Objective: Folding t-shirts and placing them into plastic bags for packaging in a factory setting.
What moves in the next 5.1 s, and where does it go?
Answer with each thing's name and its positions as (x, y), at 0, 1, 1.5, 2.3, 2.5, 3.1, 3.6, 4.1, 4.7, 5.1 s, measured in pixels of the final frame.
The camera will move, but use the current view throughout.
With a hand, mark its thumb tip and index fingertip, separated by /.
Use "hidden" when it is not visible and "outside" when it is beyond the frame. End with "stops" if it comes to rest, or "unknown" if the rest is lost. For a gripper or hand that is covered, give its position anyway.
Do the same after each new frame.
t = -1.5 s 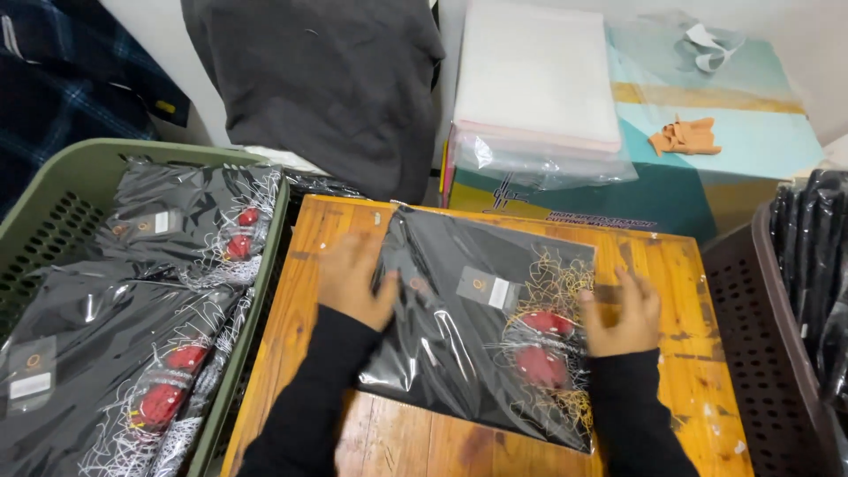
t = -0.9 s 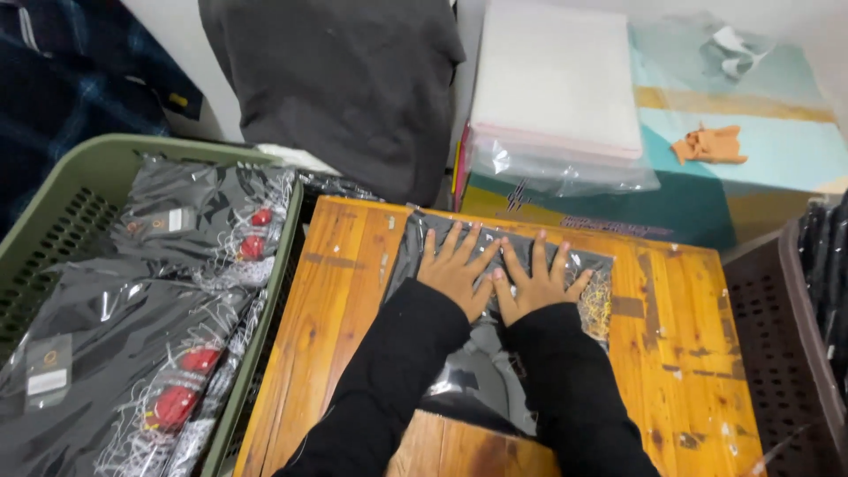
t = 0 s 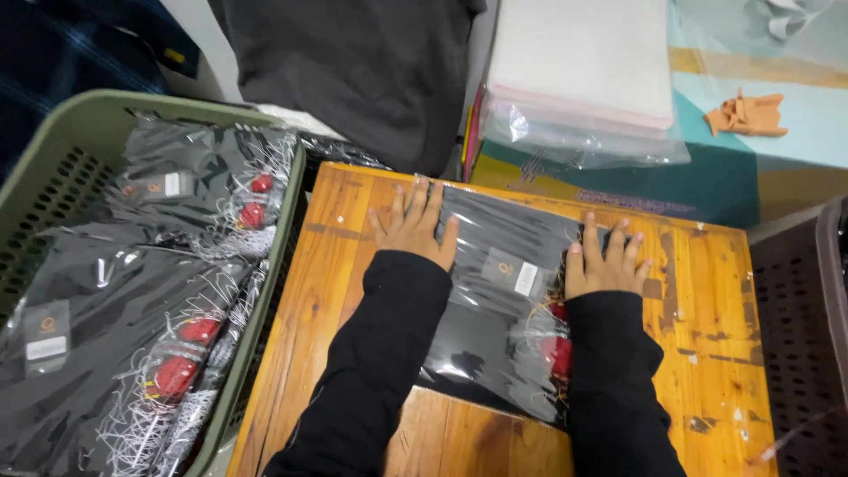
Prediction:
bagged black t-shirt with orange threads and red eyes: (501, 302) (506, 300) (504, 307) (393, 302) (321, 293) (78, 352) (17, 373) (60, 363) (70, 360) (42, 375)
left hand: (455, 219)/(440, 184) (420, 291)/(421, 250) (415, 261)/(392, 242) (282, 245)/(268, 217) (209, 234)/(190, 206) outside outside (86, 299)/(58, 246) (92, 300)/(67, 247) (79, 303)/(40, 252)
right hand: (574, 248)/(591, 217) (603, 329)/(599, 296) (620, 315)/(641, 302) (518, 313)/(529, 290) (459, 309)/(473, 281) (170, 373)/(160, 349) (116, 395)/(56, 373) (88, 435)/(52, 380) (107, 431)/(75, 377) (112, 435)/(67, 381)

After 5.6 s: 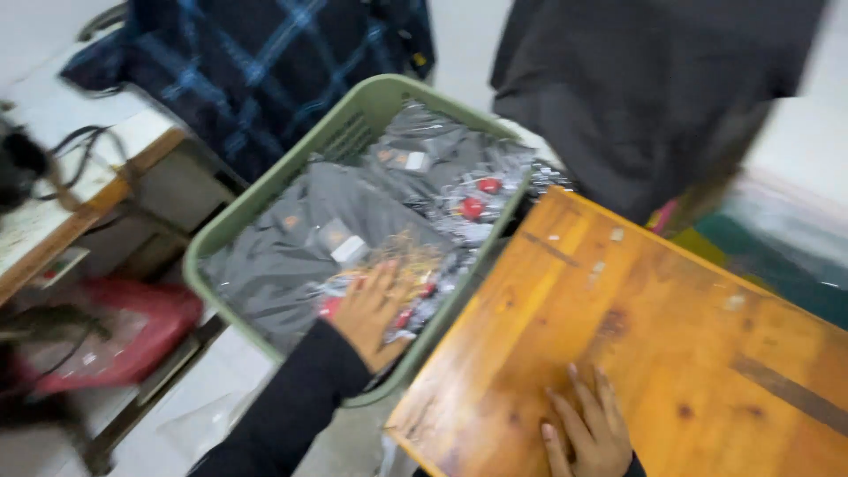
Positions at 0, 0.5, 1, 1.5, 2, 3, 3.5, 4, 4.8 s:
bagged black t-shirt with orange threads and red eyes: (325, 265) (412, 282) stops
left hand: (405, 344)/(410, 282) (565, 359)/(571, 311) (609, 364)/(632, 310) (677, 370)/(688, 333) outside outside outside outside outside
right hand: (544, 423)/(547, 392) (768, 472)/(811, 437) (770, 456)/(823, 427) outside outside outside outside outside outside

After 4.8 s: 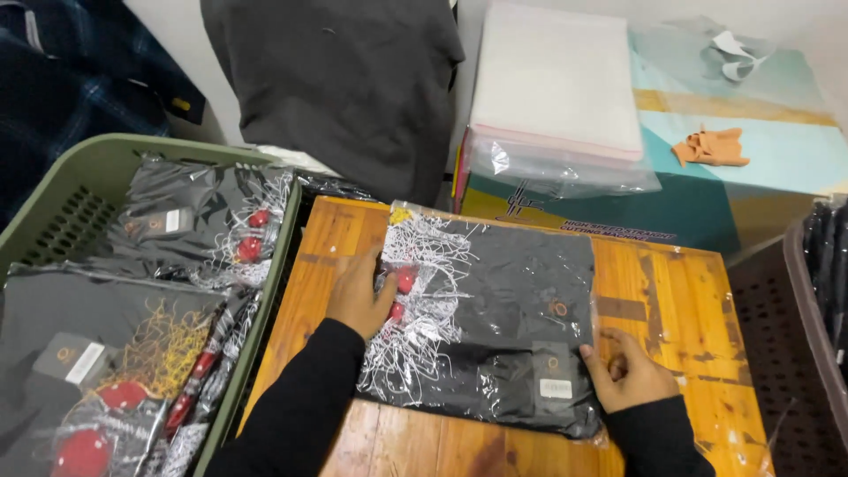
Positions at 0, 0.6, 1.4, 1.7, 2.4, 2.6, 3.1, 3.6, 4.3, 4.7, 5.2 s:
folded black t-shirt with white threads and yellow embroidery: (484, 322) (381, 345) (384, 345) (381, 344) (375, 335) (367, 284) (360, 251) (366, 255) (409, 375) (396, 372) (404, 371)
clear plastic t-shirt bag: (484, 322) (381, 345) (384, 345) (381, 344) (375, 335) (367, 284) (360, 251) (366, 255) (409, 375) (396, 372) (400, 372)
left hand: (389, 274)/(382, 246) (293, 337)/(279, 301) (323, 283)/(295, 257) (292, 289)/(258, 264) (273, 329)/(259, 323) (249, 300)/(235, 283) (227, 284)/(215, 277) (227, 291)/(219, 274) (283, 416)/(305, 421) (336, 372)/(317, 383) (314, 379)/(315, 387)
right hand: (584, 350)/(598, 332) (432, 333)/(437, 291) (404, 262)/(402, 237) (441, 259)/(461, 228) (471, 299)/(474, 278) (484, 269)/(488, 251) (480, 240)/(484, 213) (500, 203)/(514, 199) (528, 361)/(502, 330) (450, 356)/(444, 309) (436, 361)/(428, 316)

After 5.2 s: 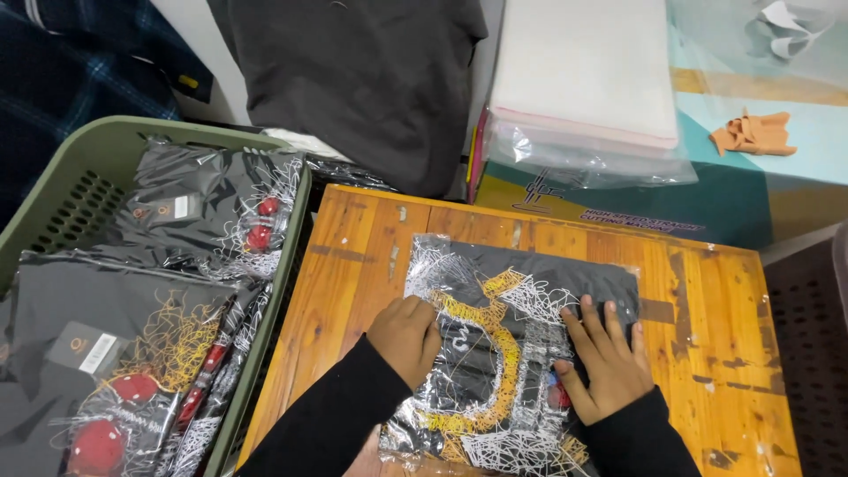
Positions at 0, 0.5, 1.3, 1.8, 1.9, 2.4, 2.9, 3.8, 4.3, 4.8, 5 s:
folded black t-shirt with white threads and yellow embroidery: (517, 355) (524, 358) (514, 369) (515, 371) (516, 371) (515, 365) (509, 372) stops
clear plastic t-shirt bag: (517, 355) (519, 358) (510, 370) (508, 373) (508, 373) (506, 370) (500, 373) (494, 377) (502, 370) stops
left hand: (431, 325)/(429, 333) (355, 318)/(359, 327) (371, 447)/(379, 428) outside/(381, 427) outside/(377, 445) (356, 389)/(332, 414) (368, 262)/(374, 267) (365, 271)/(358, 269) (390, 286)/(383, 282) stops
right hand: (559, 362)/(564, 311) (573, 360)/(580, 312) (566, 371)/(569, 317) (565, 369)/(567, 318) (564, 369)/(566, 318) (561, 365)/(565, 314) (650, 371)/(632, 307) (604, 350)/(610, 307) (665, 341)/(659, 333) (642, 338)/(646, 333) (641, 340)/(650, 334)

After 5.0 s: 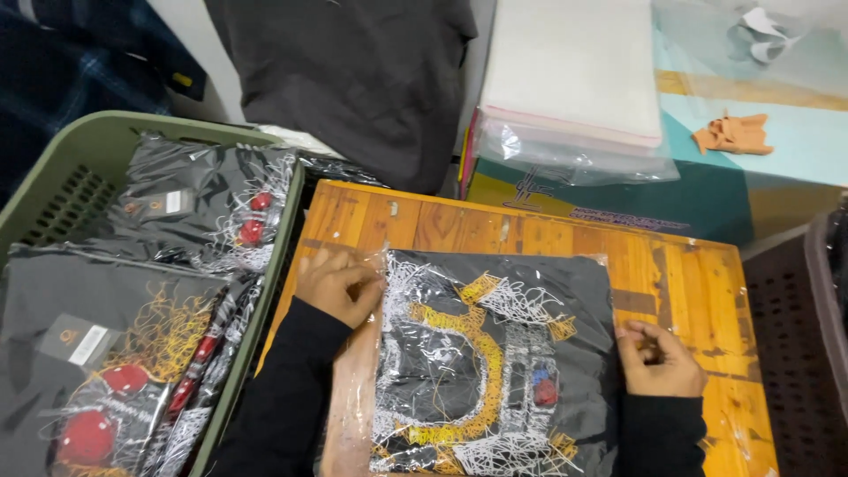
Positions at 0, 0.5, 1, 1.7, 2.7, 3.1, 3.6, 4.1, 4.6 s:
folded black t-shirt with white threads and yellow embroidery: (496, 360) (495, 365) (494, 363) (487, 365) (435, 322) stops
clear plastic t-shirt bag: (490, 360) (491, 364) (495, 363) (499, 366) (717, 382) (667, 380) (681, 391) (269, 390) outside
left hand: (381, 281)/(377, 274) (389, 281)/(379, 275) (390, 284)/(385, 273) (378, 281)/(374, 270) (459, 282)/(433, 250) (591, 388)/(620, 353) (614, 449)/(639, 351) outside/(196, 359) outside
right hand: (624, 331)/(634, 325) (626, 332)/(636, 321) (636, 331)/(648, 322) (654, 341)/(657, 317) outside outside/(745, 382) (696, 411)/(719, 417) (316, 435)/(339, 339) outside

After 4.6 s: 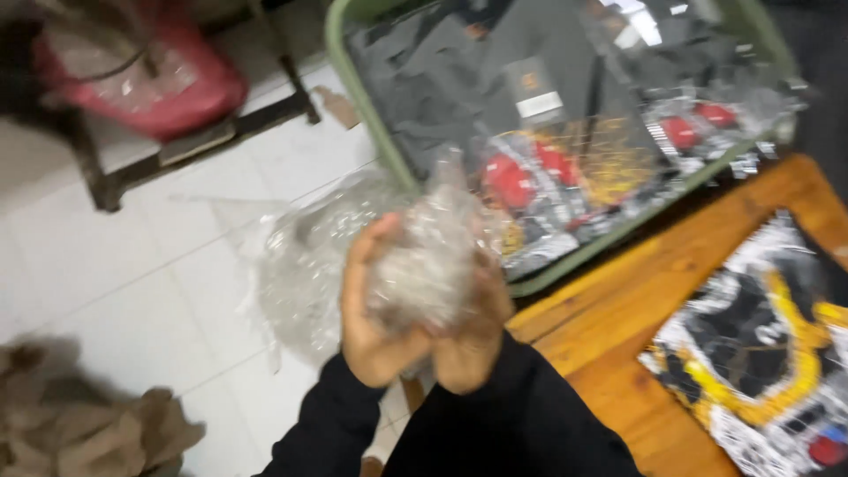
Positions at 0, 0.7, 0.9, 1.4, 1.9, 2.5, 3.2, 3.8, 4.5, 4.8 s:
folded black t-shirt with white threads and yellow embroidery: (775, 358) (775, 358) (775, 358) (775, 358) (775, 358) (775, 358) (775, 358) outside outside outside
clear plastic t-shirt bag: (435, 258) (367, 257) (368, 260) (383, 262) (387, 266) hidden hidden hidden hidden hidden
left hand: (435, 333)/(391, 225) (380, 285)/(362, 243) (370, 288)/(371, 253) (398, 291)/(402, 260) (396, 291)/(398, 260) (405, 299)/(403, 275) (715, 418)/(756, 387) outside outside outside
right hand: (448, 298)/(481, 249) (406, 316)/(394, 268) (406, 311)/(382, 271) (423, 327)/(407, 290) (424, 317)/(413, 294) (409, 291)/(412, 286) outside outside outside outside

